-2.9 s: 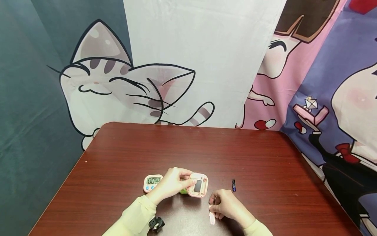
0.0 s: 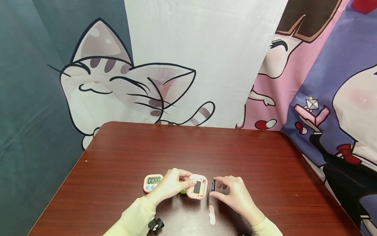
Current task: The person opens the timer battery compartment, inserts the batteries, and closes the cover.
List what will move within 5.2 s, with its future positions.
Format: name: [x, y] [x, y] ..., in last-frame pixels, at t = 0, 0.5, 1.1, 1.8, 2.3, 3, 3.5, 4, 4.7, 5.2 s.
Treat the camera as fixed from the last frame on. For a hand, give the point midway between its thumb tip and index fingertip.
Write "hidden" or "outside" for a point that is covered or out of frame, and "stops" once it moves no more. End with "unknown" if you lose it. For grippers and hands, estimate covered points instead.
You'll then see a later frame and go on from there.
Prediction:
pink digital timer: [197, 187] [196, 187] [196, 187] [196, 188] [197, 193] [198, 196] [199, 194] [198, 194] [196, 190] [195, 190]
small dark blue battery: [213, 186] [206, 191] [203, 194] [203, 192] [204, 195] [204, 198] [205, 195] [204, 193] [201, 190] [201, 191]
left hand: [195, 182] [195, 181] [195, 181] [195, 183] [196, 189] [196, 193] [197, 191] [196, 190] [193, 184] [192, 184]
right hand: [212, 190] [204, 193] [200, 196] [200, 196] [201, 191] [199, 199] [200, 197] [200, 195] [202, 193] [208, 207]

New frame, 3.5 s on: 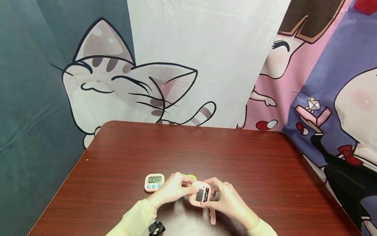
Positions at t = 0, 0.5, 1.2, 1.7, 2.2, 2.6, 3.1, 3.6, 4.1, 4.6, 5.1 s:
pink battery cover: [213, 216] [213, 216] [213, 216] [213, 216] [212, 214] [212, 211] [213, 208] [212, 200] [208, 191] [204, 192] [202, 194]
left hand: [198, 190] [197, 189] [194, 184] stops
right hand: [201, 196] [201, 194] [203, 193] [209, 207] [208, 214] [211, 214] [211, 212] [209, 197] [207, 187] [203, 187] [202, 190]

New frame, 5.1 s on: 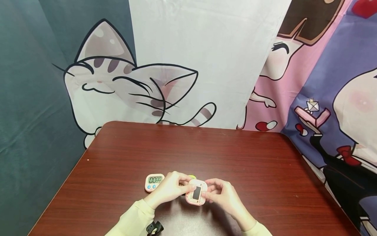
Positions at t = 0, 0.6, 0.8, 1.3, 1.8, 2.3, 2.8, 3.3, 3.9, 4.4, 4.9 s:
pink digital timer: [196, 193] [197, 194] [198, 194] [198, 191] [199, 186] [200, 194] [200, 197] [203, 192] [208, 187] [210, 187] [214, 181]
left hand: [196, 186] [196, 189] [197, 189] [196, 189] [196, 187] [196, 192] [197, 194] [197, 187] [203, 186] [205, 189] [208, 182]
right hand: [202, 190] [203, 192] [203, 192] [202, 190] [202, 191] [203, 192] [202, 199] [204, 195] [208, 190] [211, 188] [215, 182]

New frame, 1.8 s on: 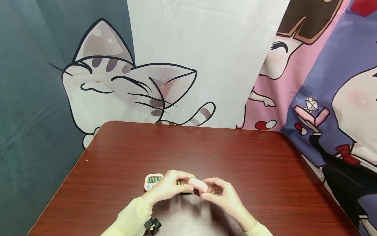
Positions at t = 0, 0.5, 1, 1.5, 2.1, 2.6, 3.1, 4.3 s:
pink digital timer: [198, 186] [199, 194] [200, 196] [202, 191] [207, 186] [209, 186] [213, 180] [215, 181]
left hand: [195, 187] [195, 192] [196, 193] [196, 186] [202, 186] [204, 188] [208, 182] [208, 188]
right hand: [202, 190] [203, 191] [201, 198] [203, 195] [207, 190] [210, 188] [214, 182] [216, 183]

